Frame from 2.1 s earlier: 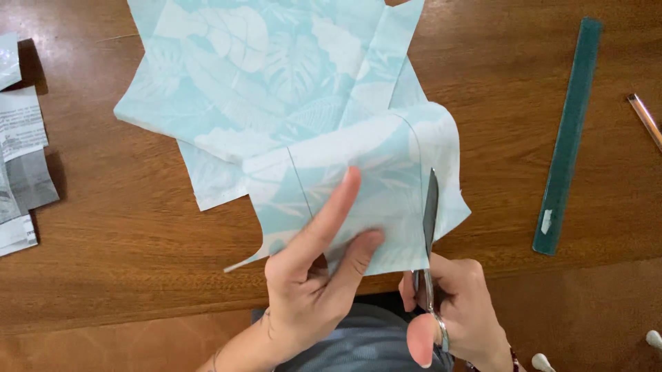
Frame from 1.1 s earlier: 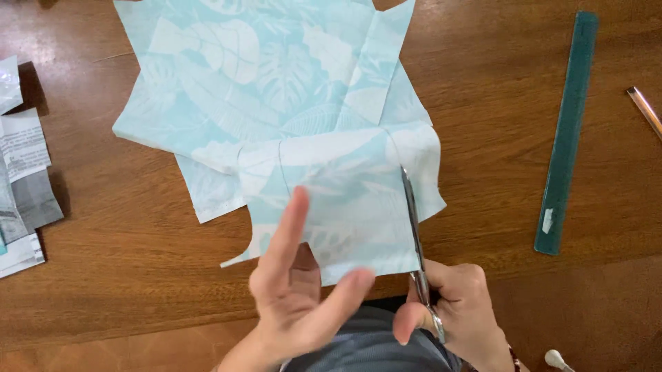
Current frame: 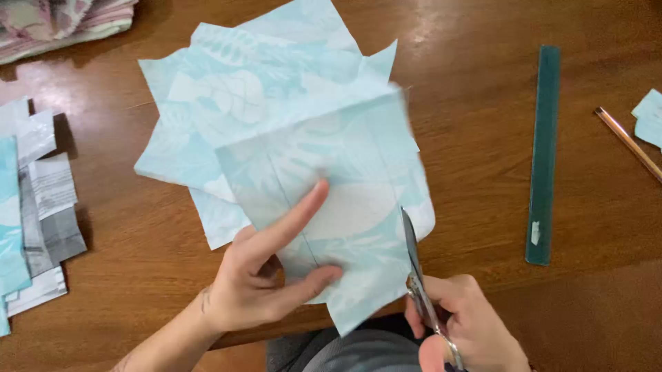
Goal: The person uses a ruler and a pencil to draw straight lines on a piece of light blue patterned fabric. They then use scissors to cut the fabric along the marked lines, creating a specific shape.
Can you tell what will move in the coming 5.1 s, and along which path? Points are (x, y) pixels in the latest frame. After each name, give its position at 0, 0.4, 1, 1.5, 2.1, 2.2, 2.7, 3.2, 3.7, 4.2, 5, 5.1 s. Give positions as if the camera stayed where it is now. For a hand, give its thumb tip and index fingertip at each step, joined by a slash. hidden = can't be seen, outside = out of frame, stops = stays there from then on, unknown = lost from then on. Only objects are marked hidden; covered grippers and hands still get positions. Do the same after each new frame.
metal scissors: (418, 287) (411, 278) (409, 278) (402, 285) (407, 279) (407, 276) (406, 272) (407, 273) (418, 267) stops
light blue patterned fabric piece with pencil lines: (336, 202) (325, 205) (329, 203) (334, 225) (341, 214) (340, 214) (336, 211) (340, 213) (357, 222) (357, 216) (360, 219) (355, 224)
left hand: (336, 273)/(320, 189) (334, 263)/(314, 194) (332, 262)/(306, 194) (328, 256)/(308, 203) (343, 262)/(316, 196) (344, 261)/(314, 197) (342, 259)/(312, 197) (346, 262)/(319, 198) (359, 283)/(344, 219) (359, 282)/(343, 215) (354, 298)/(348, 235) (350, 294)/(346, 243)
right hand: (428, 328)/(423, 331) (424, 343)/(413, 323) (404, 341)/(423, 322) (406, 352)/(413, 321) (414, 346)/(407, 315) (413, 342)/(408, 316) (397, 334)/(415, 318) (403, 340)/(415, 317) (408, 328)/(414, 310) (398, 322)/(414, 308) (400, 323)/(429, 306) (398, 324)/(428, 308)

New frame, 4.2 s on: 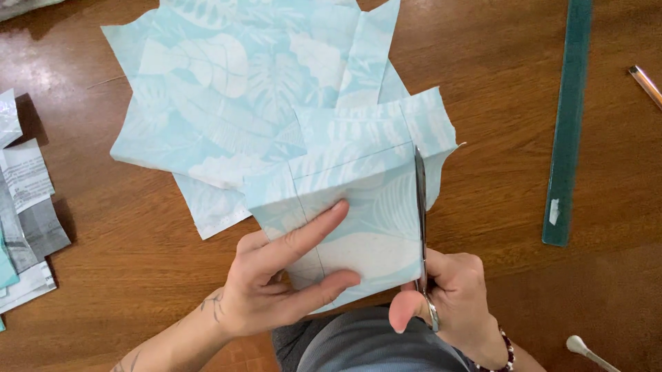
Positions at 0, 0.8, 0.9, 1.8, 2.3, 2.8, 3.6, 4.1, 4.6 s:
metal scissors: (423, 253) (423, 257) (421, 257) (460, 269) (449, 263) (444, 258) (441, 248) (438, 249) (427, 256)
light blue patterned fabric piece with pencil lines: (354, 207) (357, 212) (351, 218) (351, 244) (332, 246) (331, 241) (321, 236) (320, 236) (326, 254)
left hand: (358, 279)/(338, 207) (352, 299)/(344, 231) (347, 296)/(343, 240) (340, 227)/(367, 221) (328, 224)/(357, 215) (329, 222)/(355, 211) (321, 213)/(345, 203) (319, 210)/(346, 206) (335, 233)/(362, 237)
right hand: (401, 318)/(418, 297) (403, 318)/(434, 294) (401, 319)/(433, 297) (513, 356)/(486, 296) (492, 357)/(483, 287) (486, 347)/(484, 281) (457, 327)/(499, 278) (454, 326)/(492, 279) (453, 339)/(462, 283)

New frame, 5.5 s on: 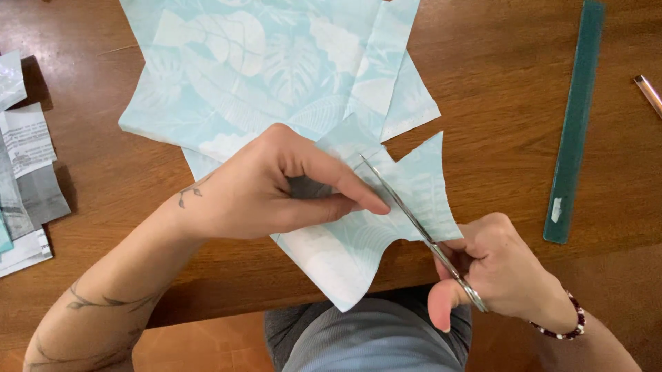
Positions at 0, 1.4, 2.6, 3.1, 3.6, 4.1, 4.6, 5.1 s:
metal scissors: (432, 245) (589, 176) (535, 156) (427, 261) (408, 243) (408, 238) (411, 238) (413, 237)
light blue patterned fabric piece with pencil lines: (346, 227) (341, 270) (368, 128) (329, 86) (331, 101) (345, 117) stops
thin light blue fabric scraps: hidden (408, 215) (426, 246) (407, 162) (454, 119) stops
left hand: (351, 205)/(384, 210) (354, 246)/(359, 252) (385, 162)/(286, 34) (327, 105)/(265, 2) (352, 137)/(336, 60) (362, 159)/(341, 72) (364, 164)/(345, 74) (370, 167)/(343, 77)
right hand: (444, 317)/(463, 279) (551, 263)/(501, 215) (411, 189)/(464, 176) (467, 330)/(434, 302) (419, 313)/(415, 280) (405, 315)/(410, 278) (405, 308)/(419, 278) (390, 303)/(419, 282)

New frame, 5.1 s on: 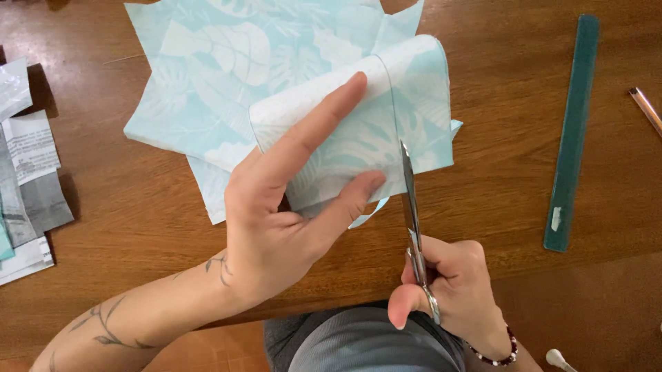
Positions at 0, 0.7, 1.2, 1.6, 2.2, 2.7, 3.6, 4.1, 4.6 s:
metal scissors: (416, 245) (421, 258) (428, 261) (419, 268) (416, 265) (416, 270) (410, 292) (411, 277) (407, 267)
light blue patterned fabric piece with pencil lines: (352, 129) (364, 152) (375, 176) (365, 185) (359, 191) (350, 205) (339, 205) (341, 197) (330, 189)
left hand: (375, 177)/(350, 90) (387, 197)/(363, 111) (407, 244)/(387, 181) (396, 249)/(373, 187) (394, 254)/(364, 188) (393, 281)/(349, 201) (343, 264)/(353, 224) (357, 257)/(351, 211) (353, 251)/(342, 199)
right hand: (393, 311)/(421, 290) (426, 331)/(422, 296) (429, 331)/(419, 288) (425, 337)/(417, 292) (408, 328)/(417, 296) (399, 328)/(423, 304) outside/(417, 317) (423, 358)/(413, 307) (409, 344)/(420, 305)

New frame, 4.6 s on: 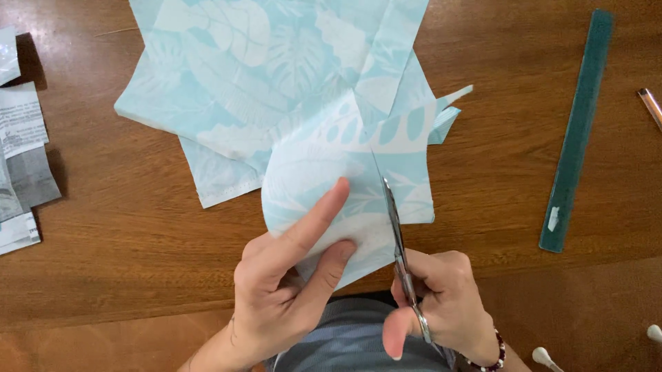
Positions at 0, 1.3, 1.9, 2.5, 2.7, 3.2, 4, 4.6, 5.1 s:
metal scissors: (401, 263) (409, 274) (412, 264) (408, 259) (408, 255) (454, 221) (458, 123) (463, 122) (483, 193)
light blue patterned fabric piece with pencil lines: (326, 181) (343, 187) (349, 186) (344, 183) (341, 180) (338, 182) (252, 164) (254, 179) (254, 179)
thin light blue fabric scraps: (443, 124) (443, 124) (443, 124) (443, 124) (443, 124) (443, 124) (443, 124) (443, 247) (430, 246)
left hand: (347, 245)/(337, 192) (350, 261)/(341, 200) (355, 258)/(351, 205) (354, 253)/(349, 199) (353, 249)/(348, 197) (345, 247)/(338, 191) (329, 205)/(312, 150) (411, 273)/(417, 210) (404, 239)/(405, 206)
right hand: (399, 341)/(412, 302) (411, 351)/(406, 308) (404, 330)/(411, 302) (387, 316)/(406, 295) (383, 314)/(405, 293) (409, 273)/(429, 274) (472, 169)/(476, 172) (496, 157)/(494, 142) (483, 230)/(500, 233)

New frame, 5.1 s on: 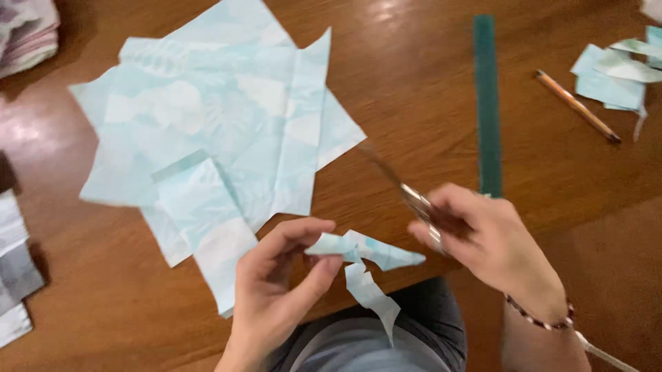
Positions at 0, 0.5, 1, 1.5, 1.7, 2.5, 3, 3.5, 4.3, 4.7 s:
metal scissors: (412, 196) (415, 298) (403, 309) (405, 276) (467, 248) outside outside outside (376, 122) (417, 117)
light blue patterned fabric piece with pencil lines: (207, 227) (207, 227) (207, 227) (207, 227) (207, 227) (207, 227) (207, 227) (207, 227) (225, 237) (181, 251)
thin light blue fabric scraps: (357, 258) (335, 276) (334, 294) (346, 303) (361, 303) (594, 120) outside outside hidden hidden
left hand: (336, 257)/(331, 227) (319, 253)/(313, 228) (332, 265)/(326, 234) (344, 275)/(340, 265) (359, 276)/(352, 272) (341, 275)/(338, 253) (360, 287)/(357, 259) (358, 291)/(356, 273) (243, 248)/(194, 211) (179, 254)/(160, 222)
right hand: (420, 230)/(436, 230) outside/(460, 332) outside/(436, 332) (414, 350)/(436, 315) (434, 339)/(431, 289) unknown

